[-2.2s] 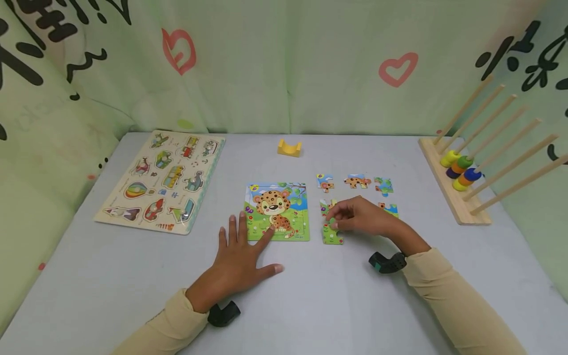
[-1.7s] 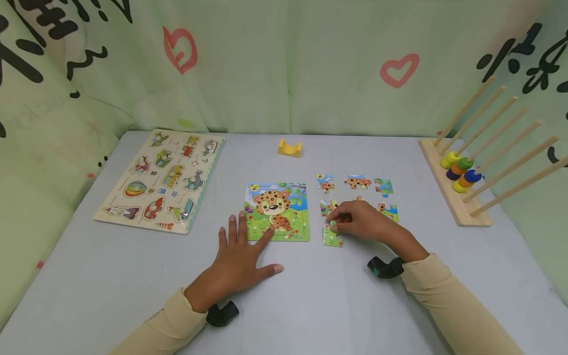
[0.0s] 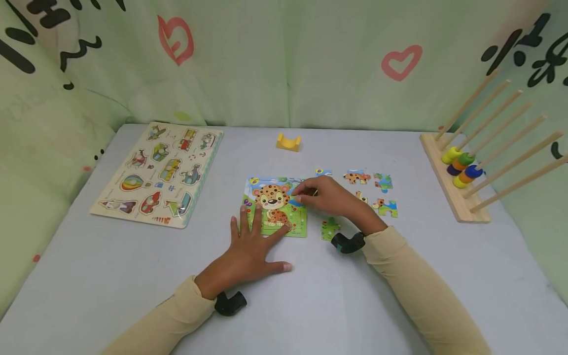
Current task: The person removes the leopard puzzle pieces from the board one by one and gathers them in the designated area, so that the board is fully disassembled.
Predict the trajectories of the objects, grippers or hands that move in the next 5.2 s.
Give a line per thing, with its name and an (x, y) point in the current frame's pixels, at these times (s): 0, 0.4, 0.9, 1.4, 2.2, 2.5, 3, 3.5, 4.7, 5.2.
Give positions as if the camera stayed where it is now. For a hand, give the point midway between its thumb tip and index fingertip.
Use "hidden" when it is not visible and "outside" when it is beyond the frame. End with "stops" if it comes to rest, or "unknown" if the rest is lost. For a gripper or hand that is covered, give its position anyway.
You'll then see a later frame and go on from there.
leopard body puzzle piece: (276, 223) (276, 223) (276, 223) (276, 223) (275, 221) (275, 221) (276, 220) (279, 211) (316, 222) (333, 229)
right hand: (302, 197) (285, 203) (281, 204) (278, 205) (278, 206) (276, 209) (276, 211) (284, 199) (318, 209) (334, 216)

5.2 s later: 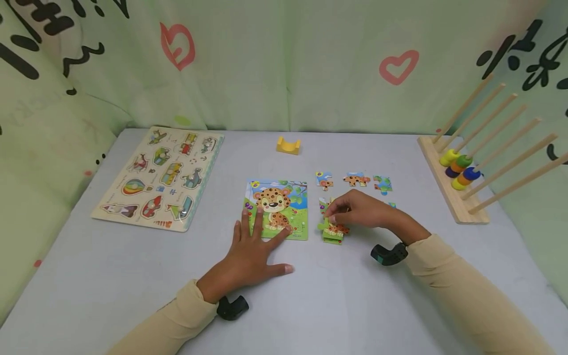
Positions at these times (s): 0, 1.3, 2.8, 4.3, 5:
leopard body puzzle piece: (334, 231) (361, 236) stops
right hand: (334, 218) (360, 228) (319, 205) (298, 208) (302, 208)

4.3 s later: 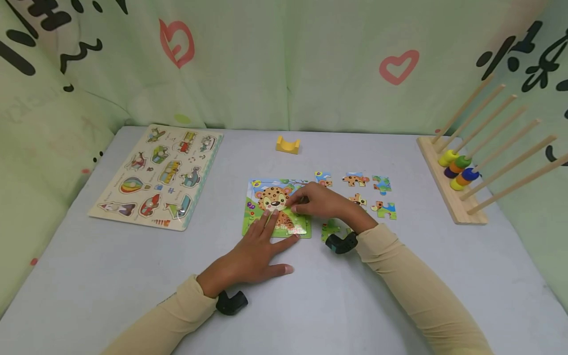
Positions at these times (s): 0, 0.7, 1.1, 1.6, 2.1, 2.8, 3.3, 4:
leopard tail corner puzzle piece: (300, 225) (300, 225) (299, 224) (301, 224) (307, 222) (344, 221) (366, 222) (389, 234)
right hand: (297, 207) (301, 208) (302, 208) (303, 215) (312, 212) (345, 211) (366, 212) (386, 222)

